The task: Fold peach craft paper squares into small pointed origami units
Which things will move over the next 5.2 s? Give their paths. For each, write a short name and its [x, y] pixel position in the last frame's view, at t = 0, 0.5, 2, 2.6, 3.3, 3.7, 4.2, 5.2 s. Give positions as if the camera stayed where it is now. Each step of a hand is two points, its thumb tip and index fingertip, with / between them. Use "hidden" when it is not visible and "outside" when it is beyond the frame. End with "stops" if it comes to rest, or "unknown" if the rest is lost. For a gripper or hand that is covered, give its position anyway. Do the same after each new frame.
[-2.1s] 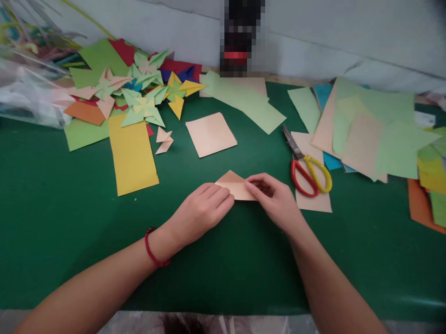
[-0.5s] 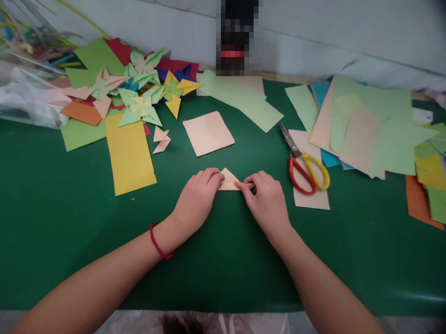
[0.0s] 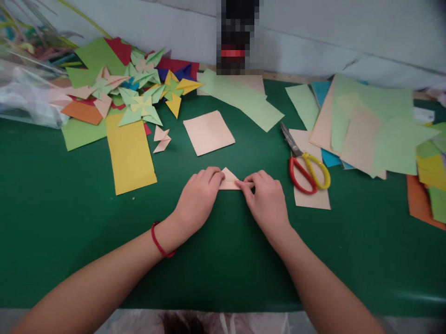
left hand: [218, 184]/[223, 178] [216, 182]/[219, 182] [238, 217]/[232, 191] [236, 220]/[223, 191] [215, 208]/[197, 193] [232, 208]/[233, 186] [237, 216]/[231, 189] [237, 219]/[229, 193]
right hand: [240, 182]/[246, 188] [239, 181]/[246, 188] [256, 186]/[249, 181] [235, 184]/[239, 190] [235, 183]/[239, 189] [236, 184]/[238, 191] [236, 183]/[237, 186] [235, 183]/[236, 184]

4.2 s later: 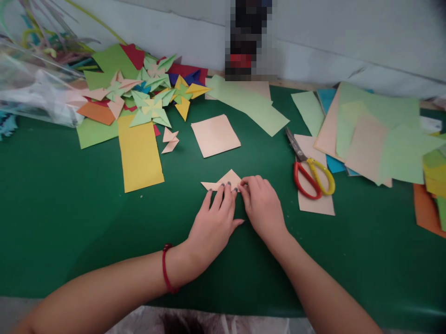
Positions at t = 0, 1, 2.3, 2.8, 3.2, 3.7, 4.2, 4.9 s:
folded peach paper triangle: [231, 181] [230, 181] [234, 183] [235, 175] [243, 176] [237, 185] [232, 183] [227, 184]
left hand: [241, 218]/[236, 191] [241, 221]/[234, 194] [223, 195]/[232, 190] [222, 191]/[233, 180] [234, 203]/[246, 192] [236, 188]/[232, 193] [238, 191]/[233, 191] [227, 176]/[231, 182]
right hand: [242, 185]/[242, 188] [241, 184]/[241, 186] [258, 182]/[254, 178] [269, 176]/[269, 167] [252, 184]/[249, 176] [247, 187]/[244, 170] [251, 187]/[247, 168] [245, 194]/[234, 192]

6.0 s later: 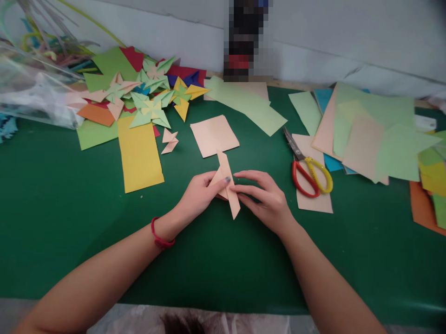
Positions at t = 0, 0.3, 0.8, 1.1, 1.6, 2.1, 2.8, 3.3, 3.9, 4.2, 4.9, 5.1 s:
folded peach paper triangle: [226, 183] [226, 184] [226, 184] [227, 184] [226, 184] [233, 192] stops
left hand: [232, 178]/[233, 183] [232, 179]/[234, 184] [230, 178]/[231, 185] [230, 180]/[233, 187] [230, 179]/[233, 183] [237, 187]/[233, 190] [237, 191]/[230, 195] [238, 193]/[230, 191] [238, 194]/[230, 196] stops
right hand: [241, 194]/[231, 189] [241, 194]/[232, 189] [240, 195]/[228, 188] [240, 195]/[227, 191] [239, 195]/[229, 193] [239, 191]/[239, 189] [240, 192]/[244, 191] [243, 192]/[239, 187] [243, 194]/[242, 189] [242, 193]/[238, 186] [242, 194]/[241, 191] [242, 194]/[240, 189]

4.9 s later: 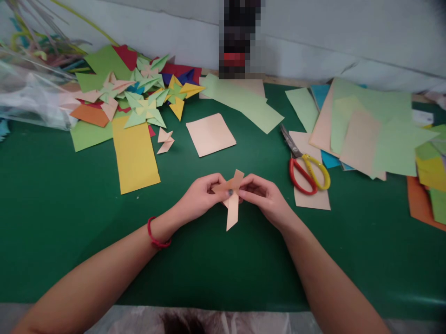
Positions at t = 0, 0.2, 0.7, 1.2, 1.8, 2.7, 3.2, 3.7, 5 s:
folded peach paper triangle: [231, 194] [231, 194] [231, 195] [232, 198] [232, 196] [226, 184] [225, 177] [226, 173] [227, 164]
left hand: [232, 193]/[224, 195] [233, 192]/[224, 194] [232, 193]/[225, 194] [233, 197]/[226, 198] [233, 189]/[225, 198] [229, 178]/[225, 186] [229, 177]/[230, 179] [230, 176]/[231, 178] [237, 173]/[233, 171]
right hand: [239, 193]/[237, 190] [238, 193]/[237, 188] [238, 193]/[238, 191] [237, 194]/[237, 194] [236, 191]/[234, 189] [239, 196]/[229, 193] [237, 186]/[236, 186] [239, 180]/[239, 178] [240, 171]/[243, 169]

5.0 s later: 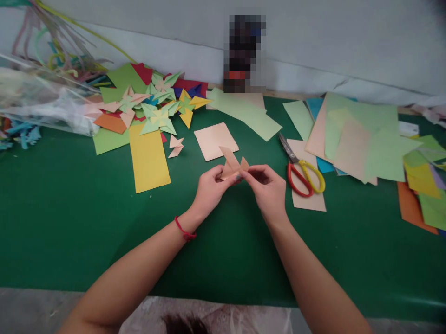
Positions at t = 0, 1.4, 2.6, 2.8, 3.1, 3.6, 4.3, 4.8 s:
left hand: [241, 174]/[237, 173] [242, 176]/[242, 180] [239, 173]/[243, 179] [242, 177]/[244, 180] [242, 179]/[242, 183] stops
right hand: [243, 173]/[246, 172] [244, 178]/[244, 181] stops

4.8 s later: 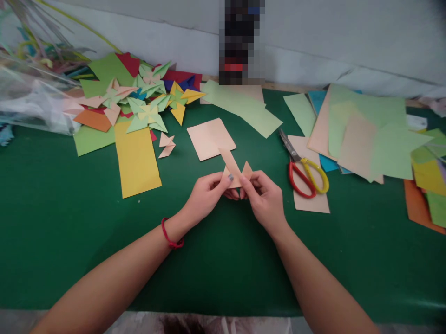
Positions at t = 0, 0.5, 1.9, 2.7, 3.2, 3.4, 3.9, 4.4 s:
left hand: [235, 177]/[240, 189] [234, 176]/[239, 186] [234, 177]/[235, 188] [239, 182]/[237, 186] [239, 184]/[236, 189] [239, 184]/[240, 186] [242, 189]/[242, 185] [239, 182]/[243, 184]

